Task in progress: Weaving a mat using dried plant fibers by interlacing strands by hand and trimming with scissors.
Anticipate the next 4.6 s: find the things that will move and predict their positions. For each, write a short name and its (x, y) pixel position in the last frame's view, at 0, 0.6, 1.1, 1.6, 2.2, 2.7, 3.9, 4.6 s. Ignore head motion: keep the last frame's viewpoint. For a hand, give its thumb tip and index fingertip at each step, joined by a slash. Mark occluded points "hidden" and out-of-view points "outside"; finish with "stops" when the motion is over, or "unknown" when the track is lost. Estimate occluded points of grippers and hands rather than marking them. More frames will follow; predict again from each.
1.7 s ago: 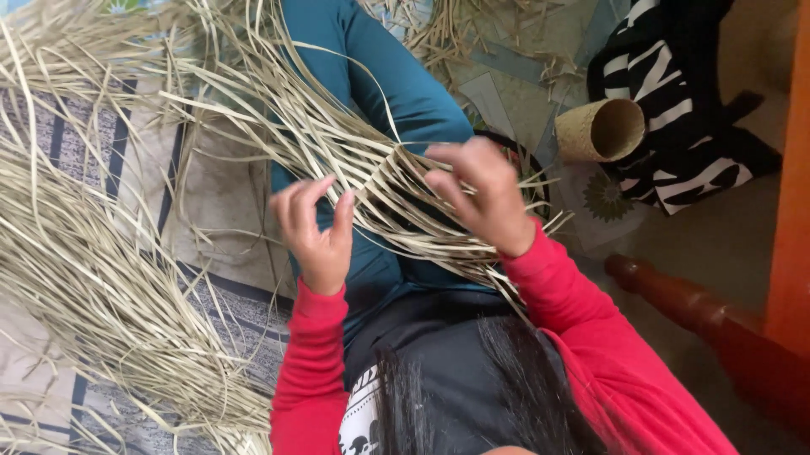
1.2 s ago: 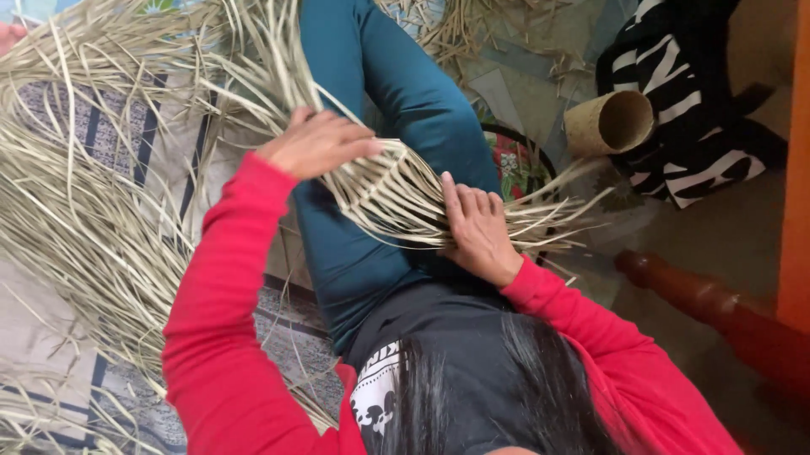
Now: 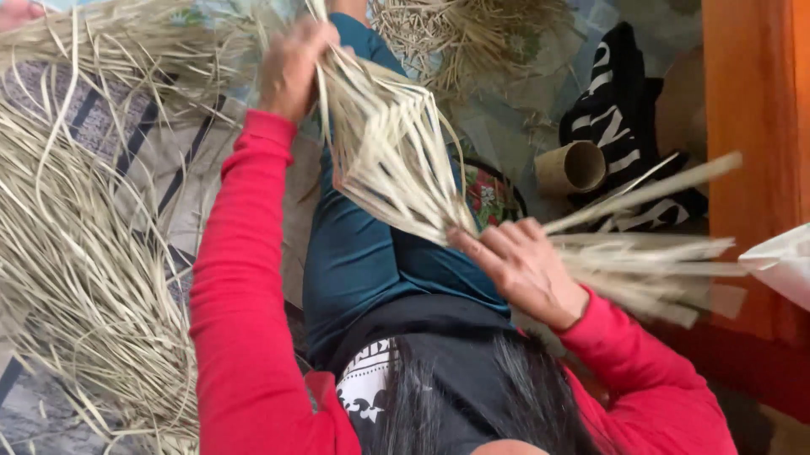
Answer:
partly woven fiber mat: (386, 133) (362, 179) (356, 181) (356, 181) (358, 182) (353, 180) (355, 94) (240, 34)
left hand: (347, 57)/(334, 57) (303, 178)/(306, 169) (329, 223)/(335, 214) (336, 218)/(344, 212) (351, 216)/(357, 220) (365, 199)/(363, 222) (324, 187)/(366, 184) (315, 102)/(318, 48)
right hand: (481, 255)/(448, 225) (427, 275)/(422, 239) (369, 235)/(362, 209) (361, 233)/(353, 210) (369, 226)/(361, 195) (379, 223)/(366, 191) (416, 169)/(419, 163) (396, 120)/(401, 100)

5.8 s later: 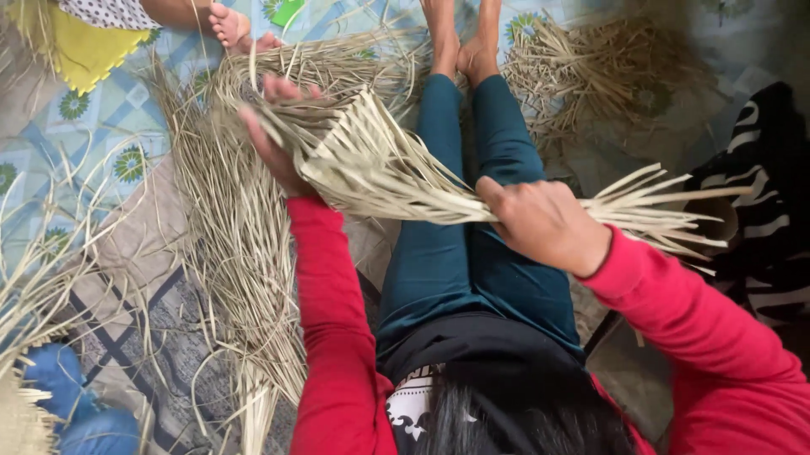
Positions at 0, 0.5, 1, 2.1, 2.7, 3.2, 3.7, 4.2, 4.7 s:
partly woven fiber mat: (348, 145) (280, 150) (343, 146) (455, 206) (447, 188) stops
long dried fiber strand: hidden hidden hidden hidden hidden hidden (363, 148) (397, 166) (436, 125)
left hand: (243, 114)/(264, 68) (183, 89)/(182, 68) (247, 70)/(239, 63) (446, 114)/(429, 102) (333, 182)/(335, 184) (351, 185)/(350, 189) (371, 232)/(371, 229) (337, 216)/(343, 209) (290, 223)/(295, 218)
right hand: (501, 212)/(500, 200) (516, 229)/(519, 223) (572, 254)/(568, 239) (440, 247)/(428, 209) (452, 207)/(446, 166) (433, 202)/(424, 178) (375, 211)/(358, 202) (460, 115)/(462, 117) (588, 24)/(588, 25)

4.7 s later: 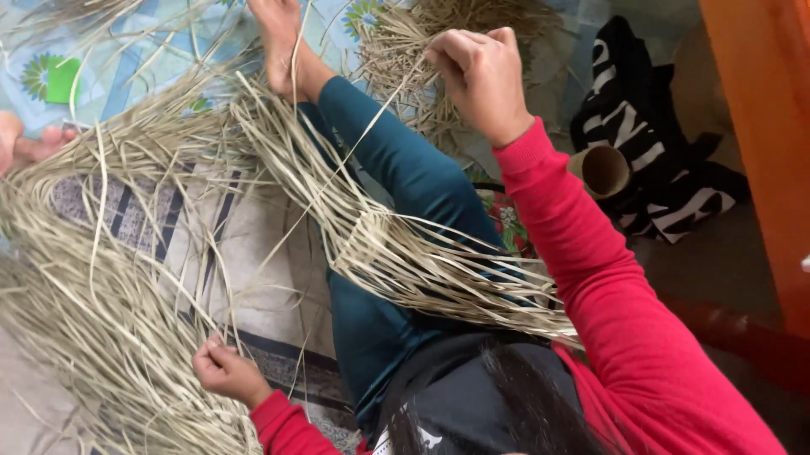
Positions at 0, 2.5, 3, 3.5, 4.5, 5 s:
long dried fiber strand: (323, 192) (348, 175) (352, 188) (352, 186) (316, 239) (310, 231)
left hand: (209, 341)/(212, 333) (317, 234)/(340, 245) (307, 251)/(317, 274) (212, 334)/(207, 335) (323, 238)/(320, 239) (312, 231)/(310, 234)

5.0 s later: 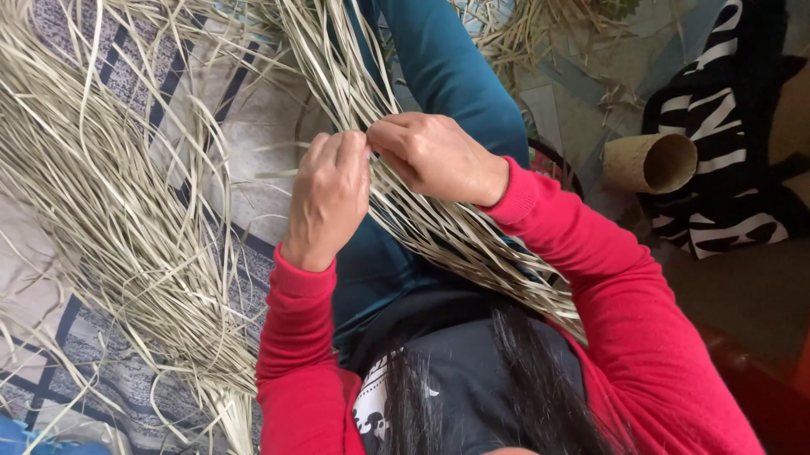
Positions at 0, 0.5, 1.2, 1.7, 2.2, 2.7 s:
long dried fiber strand: (367, 142) (371, 136) (387, 216) (340, 189) (367, 129) (387, 143)
left hand: (369, 143)/(366, 145) (377, 135)/(381, 133) (398, 213)/(390, 186) (289, 227)/(300, 223) (261, 231)/(266, 234) (352, 164)/(347, 161)
right hand: (384, 143)/(393, 156) (389, 129)/(389, 154) (391, 250)/(360, 251) (386, 148)/(391, 164) (436, 101)/(434, 117) (413, 134)/(410, 137)

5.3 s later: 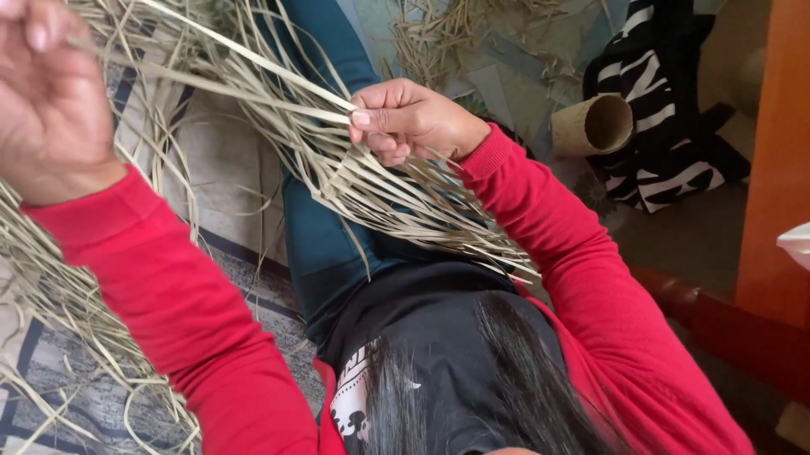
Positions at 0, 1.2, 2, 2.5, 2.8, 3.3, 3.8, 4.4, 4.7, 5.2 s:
long dried fiber strand: (234, 78) (256, 65) (341, 104) (528, 82) hidden hidden hidden hidden hidden hidden
long dried fiber strand: hidden hidden hidden hidden hidden hidden hidden (282, 206) (319, 237) (363, 231)
left hand: outside (28, 81)/(4, 29) (145, 80)/(112, 94) (342, 223)/(340, 217) (368, 222)/(365, 212) (310, 191)/(314, 188) (303, 141)/(304, 136) (290, 189)/(289, 183) (309, 212)/(311, 213) (371, 218)/(343, 157)
right hand: (359, 118)/(360, 138) (428, 71)/(446, 100) (491, 119)/(495, 135) (533, 111)/(512, 120) (517, 102)/(532, 102) (384, 213)/(371, 202) (323, 244)/(316, 236) (281, 242)/(266, 246) (316, 189)/(270, 200) (322, 174)/(345, 218)

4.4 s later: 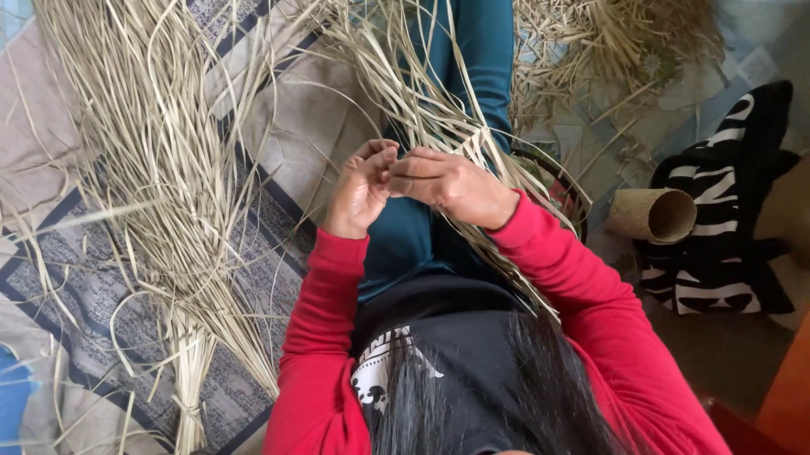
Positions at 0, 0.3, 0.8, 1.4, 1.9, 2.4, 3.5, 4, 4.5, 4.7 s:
long dried fiber strand: (390, 158) (413, 197) (458, 207) (416, 130) (419, 153) (409, 136) (436, 120) (448, 67) (513, 56) (492, 54)
left hand: (391, 151)/(391, 145) (412, 173)/(412, 175) (473, 198)/(465, 137) (364, 28)/(382, 31) (358, 27)/(380, 26) (319, 18)/(336, 16) outside unknown
right hand: (394, 183)/(376, 183) (431, 154)/(394, 146) (449, 141)/(448, 189) (469, 231)/(461, 226) (503, 282)/(483, 283) (520, 278)/(507, 270) (530, 217)/(526, 215) (499, 181)/(495, 177) (497, 146)/(491, 145) (498, 147)/(493, 143)

